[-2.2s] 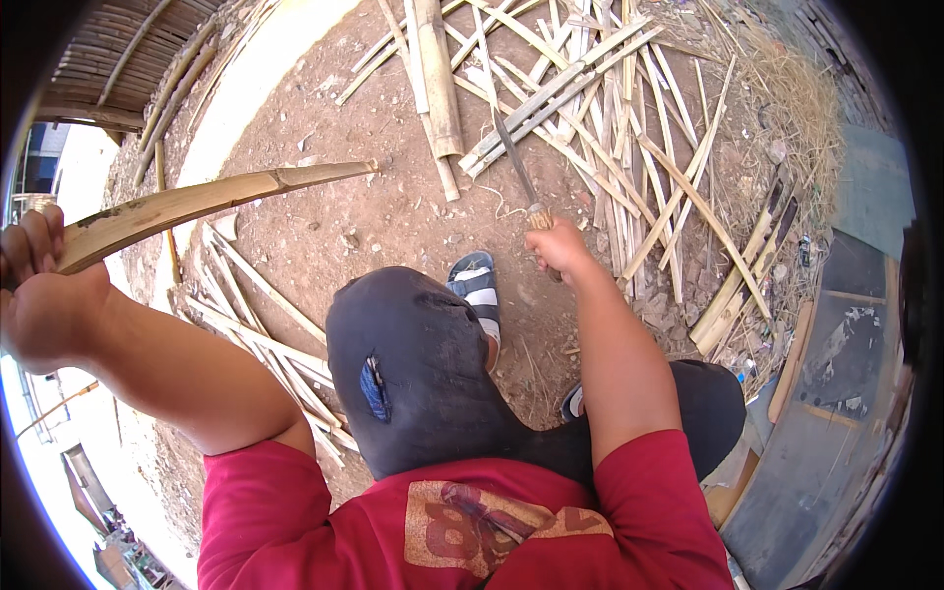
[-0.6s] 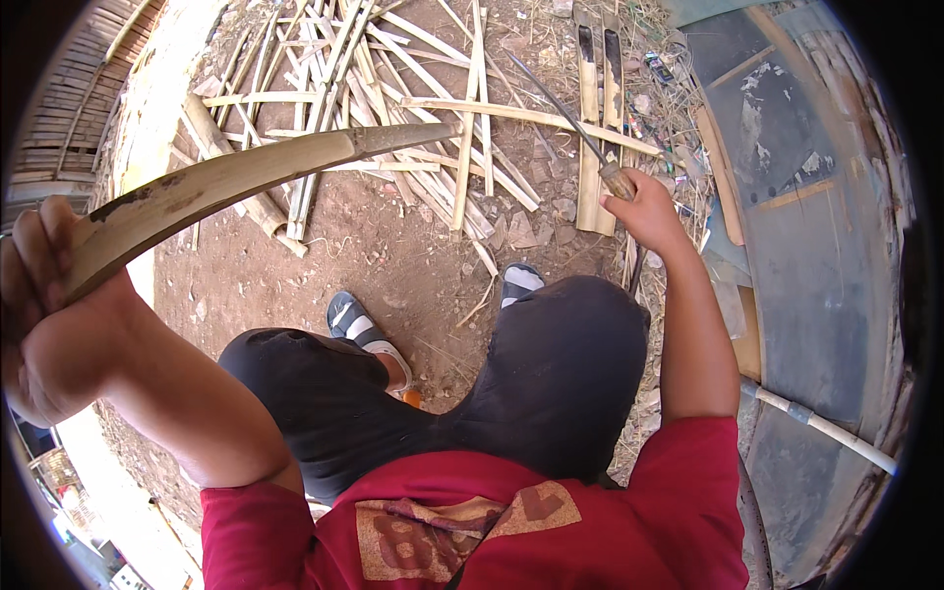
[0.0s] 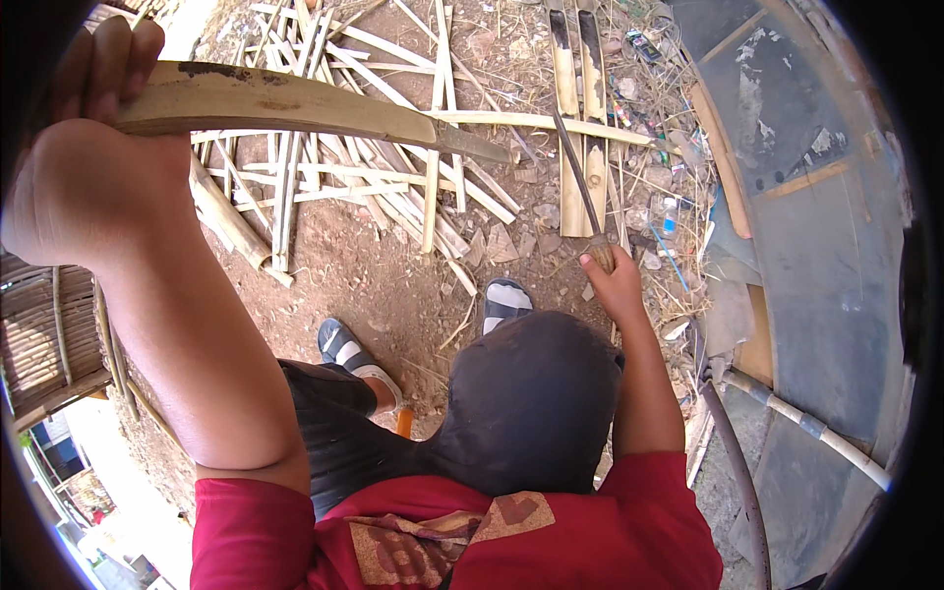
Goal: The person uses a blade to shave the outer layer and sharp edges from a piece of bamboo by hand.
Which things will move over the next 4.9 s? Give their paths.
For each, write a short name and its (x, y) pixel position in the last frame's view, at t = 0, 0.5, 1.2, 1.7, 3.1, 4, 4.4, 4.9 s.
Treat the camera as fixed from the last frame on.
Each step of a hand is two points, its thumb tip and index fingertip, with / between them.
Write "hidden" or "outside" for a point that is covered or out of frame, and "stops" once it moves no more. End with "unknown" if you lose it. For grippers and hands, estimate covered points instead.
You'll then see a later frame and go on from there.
long split bamboo slat: (347, 111) (358, 92) (363, 101) (354, 104) (345, 133) (316, 122) (309, 132) (308, 141)
machete with wooden handle: (584, 195) (551, 183) (532, 197) (535, 202) (632, 188) (546, 177) (537, 173) (532, 175)
right hand: (584, 259)/(595, 251) (540, 241)/(552, 232) (536, 243)/(546, 235) (537, 247)/(549, 238) (626, 286)/(619, 280) (536, 234)/(558, 214) (533, 230)/(544, 220) (540, 242)/(550, 228)

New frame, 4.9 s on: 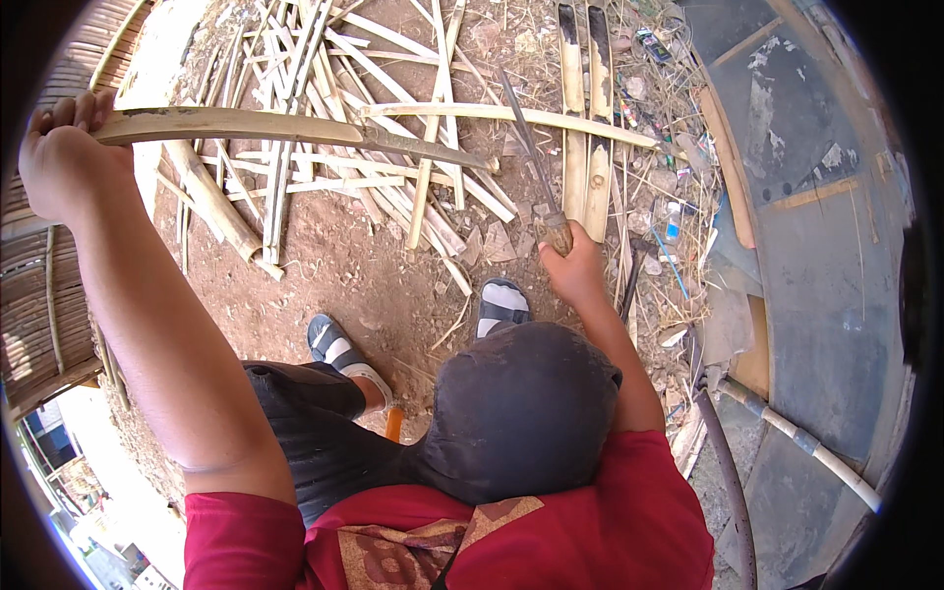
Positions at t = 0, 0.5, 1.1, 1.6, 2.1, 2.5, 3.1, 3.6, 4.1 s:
long split bamboo slat: (302, 128) (300, 130) (300, 133) (299, 139) (297, 152) (299, 154) (289, 169) (213, 202) (190, 311)
machete with wooden handle: (538, 174) (531, 178) (556, 161) (537, 161) (518, 197) (525, 213) (519, 211) (590, 177) (539, 96)
left hand: (56, 121)/(55, 116) (56, 125)/(55, 124) (52, 128)/(52, 135) (48, 139)/(50, 144) (47, 158)/(53, 175) (53, 154)/(59, 174) (50, 192)/(59, 204) unknown
right hand: (543, 245)/(554, 230) (546, 247)/(559, 239) (550, 238)/(560, 226) (544, 243)/(553, 227) (529, 254)/(534, 246) (535, 261)/(543, 253) (528, 262)/(534, 254) (584, 251)/(588, 243) (563, 250)/(578, 233)

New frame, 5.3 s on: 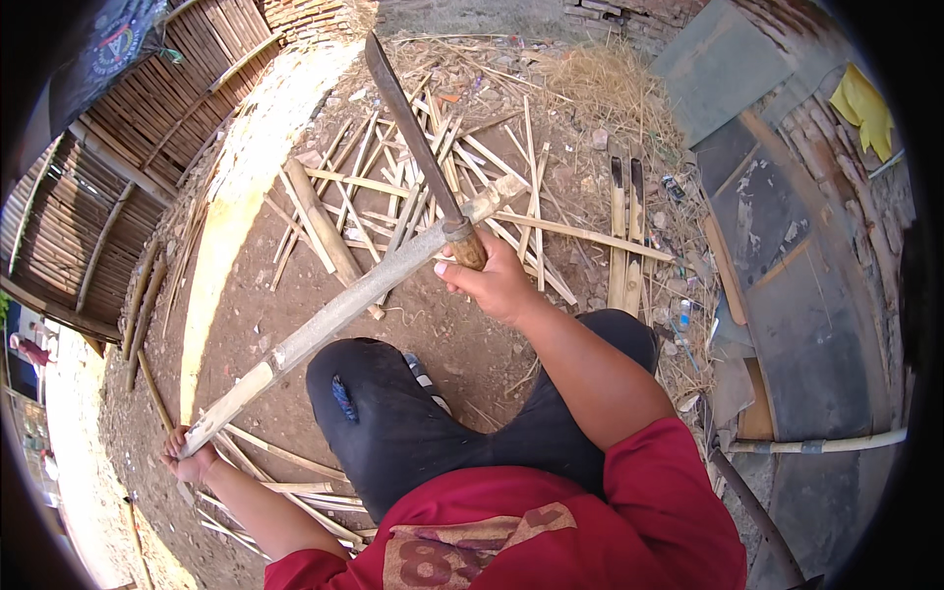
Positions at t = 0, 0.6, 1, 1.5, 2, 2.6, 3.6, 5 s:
long split bamboo slat: (332, 317) (340, 314) (348, 319) (293, 316) (241, 351) (222, 352) (235, 377) (239, 378)
machete with wooden handle: (432, 174) (489, 157) (533, 143) (492, 180) (444, 230) (377, 304) (327, 276) (340, 278)
left hand: (160, 454)/(170, 456) (180, 461)/(186, 429) (202, 447)/(210, 424) (113, 453)/(117, 431) (84, 447)/(102, 430) (90, 390)/(112, 383) (101, 404)/(105, 402) (107, 410)/(113, 408)
right hand: (441, 268)/(445, 252) (459, 256)/(463, 245) (485, 245)/(485, 230) (469, 216)/(467, 216) (447, 273)/(451, 273) (388, 329)/(402, 316) (355, 322)/(358, 313) (367, 318)/(371, 308)

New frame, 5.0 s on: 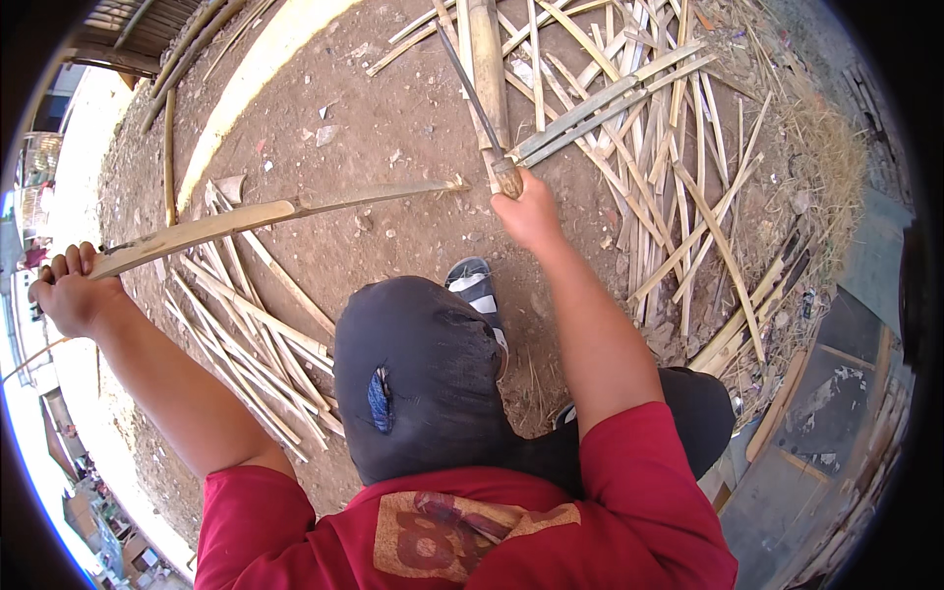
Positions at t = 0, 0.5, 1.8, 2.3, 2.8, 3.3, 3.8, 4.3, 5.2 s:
long split bamboo slat: (263, 214) (268, 215) (267, 224) (270, 234) (261, 209) (260, 193) (252, 196) (253, 199) (268, 192)
machete with wooden handle: (485, 125) (499, 195) (491, 206) (477, 225) (493, 91) (464, 195) (431, 119) (434, 127) (469, 197)
left hand: (47, 275)/(54, 274) (45, 269)/(52, 270) (48, 289)/(61, 285) (55, 297)/(66, 295) (43, 310)/(50, 311) (47, 264)/(49, 264) (44, 267)/(47, 267) (50, 268)/(52, 269) (56, 268)/(55, 266)
right hand: (492, 202)/(501, 188) (503, 242)/(503, 242) (499, 249)/(501, 249) (503, 276)/(510, 263) (512, 168)/(515, 157) (484, 233)/(496, 222) (452, 193)/(466, 177) (460, 194)/(474, 188) (480, 232)/(491, 218)

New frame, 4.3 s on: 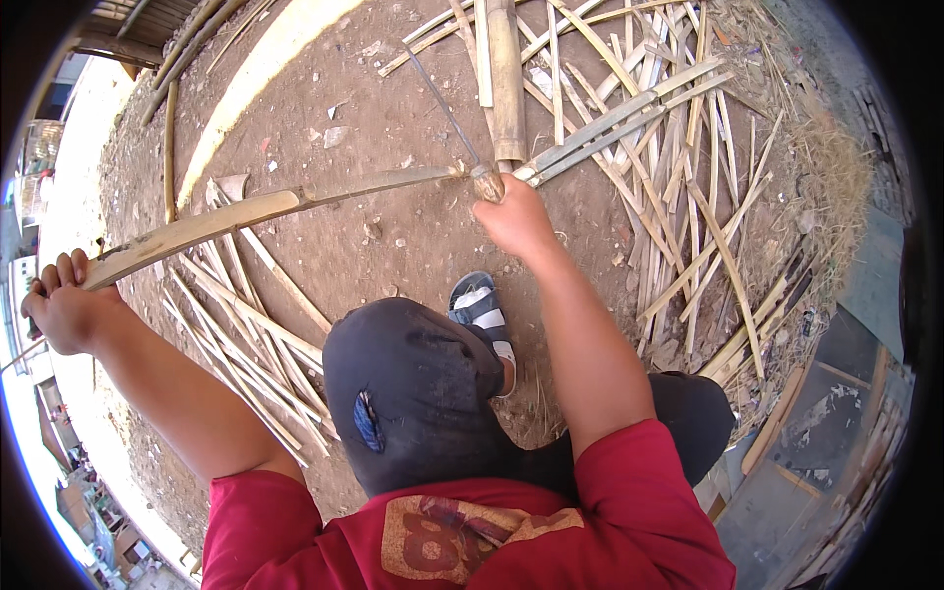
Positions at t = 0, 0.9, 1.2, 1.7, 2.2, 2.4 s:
long split bamboo slat: (265, 205) (281, 197) (276, 204) (273, 210) stops
machete with wooden handle: (460, 136) (489, 209) (486, 184) (486, 206) (494, 216) (492, 204)
left hand: (45, 276)/(47, 277) (51, 275)/(50, 273) (51, 276)/(50, 275) (59, 275)/(55, 280) (48, 290)/(57, 292) (56, 289)/(58, 293)
right hand: (484, 209)/(497, 202) (499, 246)/(510, 232) (494, 231)/(503, 225) (503, 256)/(510, 254) (506, 257)/(515, 242) (508, 256)/(512, 253)

